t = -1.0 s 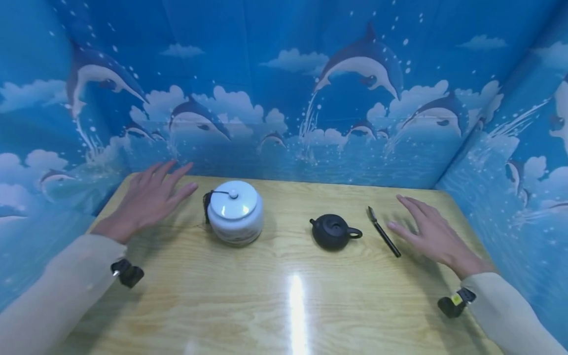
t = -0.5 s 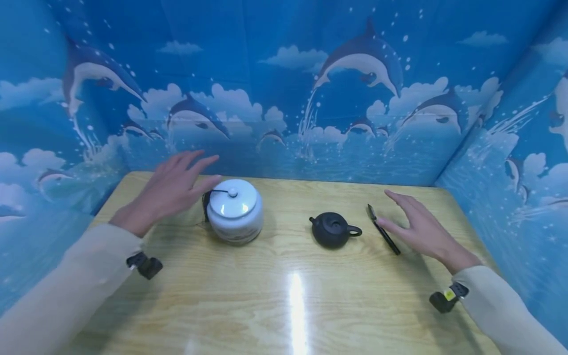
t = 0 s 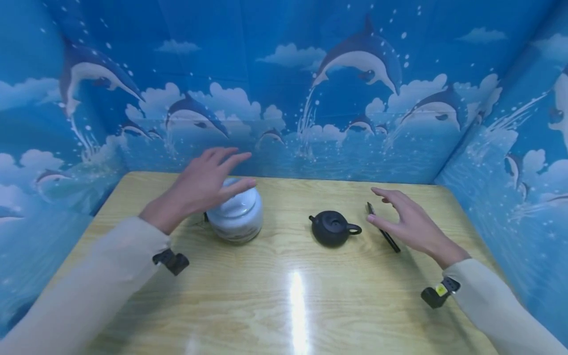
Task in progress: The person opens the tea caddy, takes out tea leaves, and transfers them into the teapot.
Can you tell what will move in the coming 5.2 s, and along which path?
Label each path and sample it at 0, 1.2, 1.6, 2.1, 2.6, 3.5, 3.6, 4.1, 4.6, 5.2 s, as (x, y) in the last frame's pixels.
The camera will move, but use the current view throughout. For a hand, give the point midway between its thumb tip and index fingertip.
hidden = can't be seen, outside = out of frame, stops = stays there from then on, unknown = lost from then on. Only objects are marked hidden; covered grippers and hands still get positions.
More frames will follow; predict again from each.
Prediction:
small black teapot lid: (332, 221) (332, 221) (332, 221) (332, 221) (332, 221) (333, 221) (333, 221) (336, 219) (345, 233) (339, 259)
left hand: (252, 168) (317, 200) (321, 208) (321, 219) stops
right hand: (370, 202) (343, 210) (340, 215) (336, 220) (336, 220) (336, 218) (335, 218) (338, 217) (347, 230) (343, 259)

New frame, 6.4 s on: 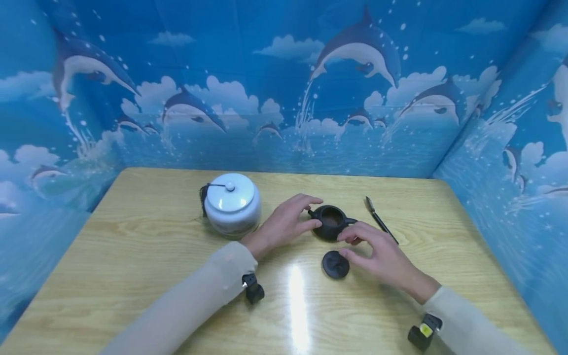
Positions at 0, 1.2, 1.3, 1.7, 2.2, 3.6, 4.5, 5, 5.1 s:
left hand: (321, 212) (247, 172) (241, 172) (227, 179) (221, 193) stops
right hand: (339, 246) (301, 197) (296, 194) (277, 184) (252, 186) (227, 190) (227, 190) (229, 186) (232, 186)

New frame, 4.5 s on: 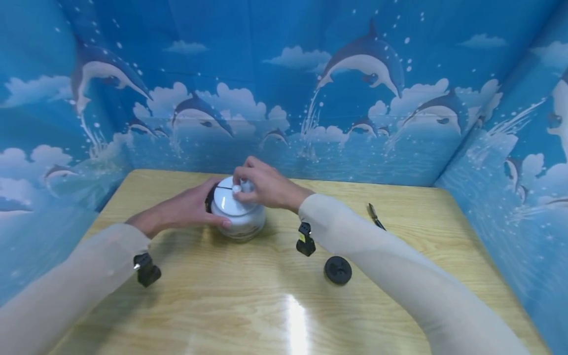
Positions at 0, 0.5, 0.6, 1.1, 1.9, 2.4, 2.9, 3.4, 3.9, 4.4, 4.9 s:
white tea caddy lid with tassel: (236, 195) (238, 193) (240, 192) (250, 210) (271, 266) (281, 279) stops
dark long-handled tea scoop: (377, 219) (377, 219) (377, 219) (377, 219) (377, 219) (377, 219) (377, 219) (377, 219) (377, 219) (374, 231) (375, 229)
right hand: (234, 193) (236, 189) (238, 189) (248, 207) (269, 263) (279, 276) (282, 265) (327, 241) (367, 220) (387, 237) (395, 243)

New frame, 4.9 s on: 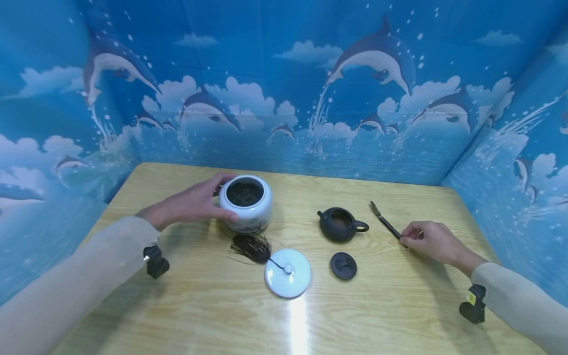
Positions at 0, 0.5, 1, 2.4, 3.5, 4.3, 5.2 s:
dark long-handled tea scoop: (388, 225) (390, 218) (389, 213) (321, 166) (271, 180) (269, 183) (276, 177)
right hand: (401, 241) (406, 221) (408, 206) (336, 151) (270, 174) (269, 180) (286, 171)

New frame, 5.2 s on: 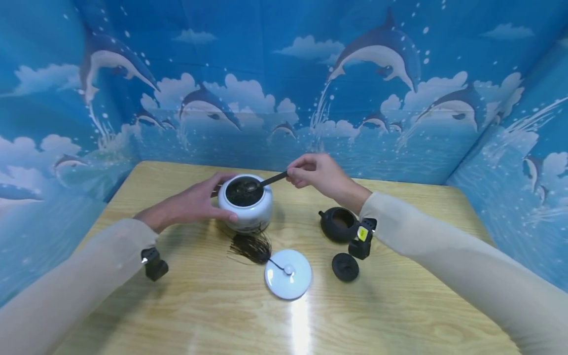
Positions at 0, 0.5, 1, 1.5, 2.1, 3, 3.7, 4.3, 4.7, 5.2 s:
dark long-handled tea scoop: (272, 179) (285, 174) (328, 166) (364, 173) (374, 199) (368, 211) (364, 200) (314, 188) (287, 186) (273, 182)
right hand: (287, 171) (306, 164) (353, 158) (390, 167) (397, 192) (385, 204) (386, 192) (337, 181) (310, 177) (287, 173)

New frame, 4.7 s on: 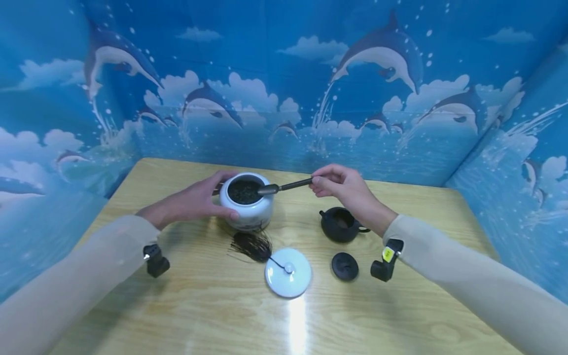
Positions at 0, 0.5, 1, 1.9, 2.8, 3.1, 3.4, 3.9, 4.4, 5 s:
dark long-handled tea scoop: (289, 185) (275, 180) (271, 182) (268, 188) (274, 184) (275, 183) (283, 179) (318, 173) (356, 185) (377, 208)
right hand: (312, 177) (290, 173) (276, 176) (269, 186) (286, 178) (294, 175) (306, 172) (341, 169) (382, 183) (401, 206)

